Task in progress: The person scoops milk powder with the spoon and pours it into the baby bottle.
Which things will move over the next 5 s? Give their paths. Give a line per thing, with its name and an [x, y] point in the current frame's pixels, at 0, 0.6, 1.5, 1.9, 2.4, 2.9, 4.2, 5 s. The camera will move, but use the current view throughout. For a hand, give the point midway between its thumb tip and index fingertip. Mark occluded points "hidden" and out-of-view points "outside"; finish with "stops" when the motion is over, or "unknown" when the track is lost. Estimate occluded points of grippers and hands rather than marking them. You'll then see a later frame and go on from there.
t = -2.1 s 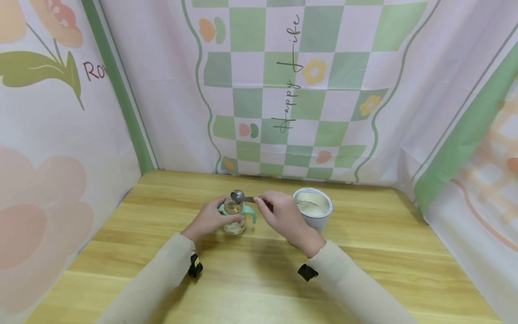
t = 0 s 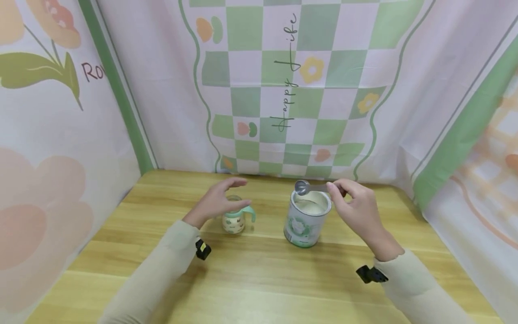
metal measuring spoon: [313, 187] [320, 196] [318, 204] [312, 203] [306, 203] [304, 203] [311, 201] [313, 199]
left hand: [260, 192] [289, 197] [318, 205] stops
right hand: [340, 190] [342, 196] [338, 203] [332, 202] [324, 202] [317, 204] [333, 197] [337, 196]

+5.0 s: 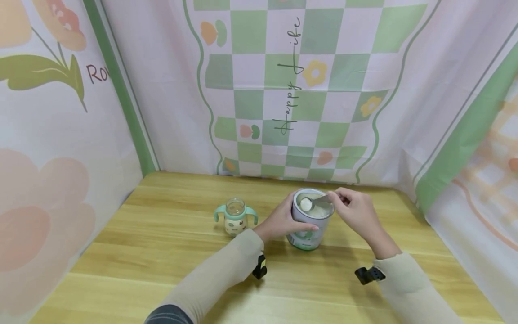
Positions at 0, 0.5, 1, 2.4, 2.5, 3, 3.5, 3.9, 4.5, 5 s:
metal measuring spoon: [316, 202] [319, 199] [319, 196] [291, 188] [288, 187] [273, 188] [261, 188] [253, 190] [247, 195] [243, 201]
left hand: [324, 207] [324, 208] [324, 207] [277, 190] [272, 190] [253, 200] [251, 208] stops
right hand: [340, 198] [346, 195] [349, 192] [322, 186] [319, 186] [302, 187] [289, 187] [278, 186] [267, 194] [259, 204]

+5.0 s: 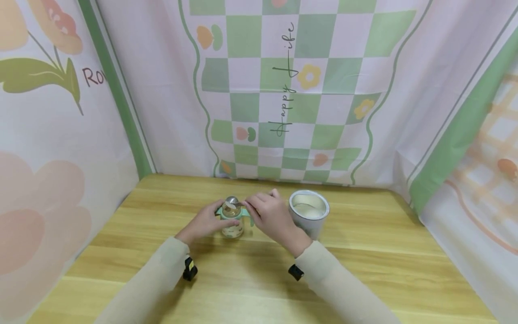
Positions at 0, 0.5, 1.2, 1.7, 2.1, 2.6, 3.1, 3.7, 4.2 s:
metal measuring spoon: [239, 202] [237, 207] [236, 207] [238, 205] [242, 198] [248, 196] [264, 192] [291, 188] [303, 189]
left hand: [248, 211] [248, 212] [248, 211] [248, 212] [246, 210] [247, 211] [247, 211] [248, 209] [260, 202]
right hand: [255, 206] [253, 212] [255, 214] [255, 208] [262, 197] [270, 192] [287, 188] [316, 182] [328, 184]

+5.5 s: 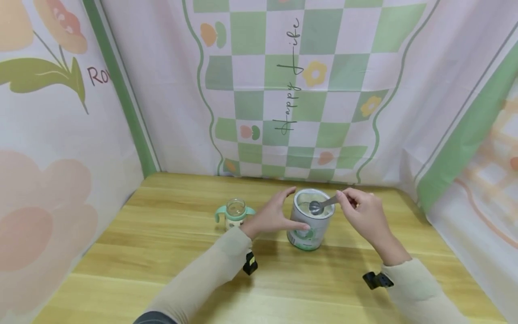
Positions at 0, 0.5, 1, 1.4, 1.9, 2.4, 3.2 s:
left hand: [313, 206] [326, 210] [325, 210] [325, 210] [325, 210] [325, 209] [314, 205]
right hand: [347, 197] [340, 201] [336, 202] [340, 204] [345, 205] [347, 205] [349, 201]

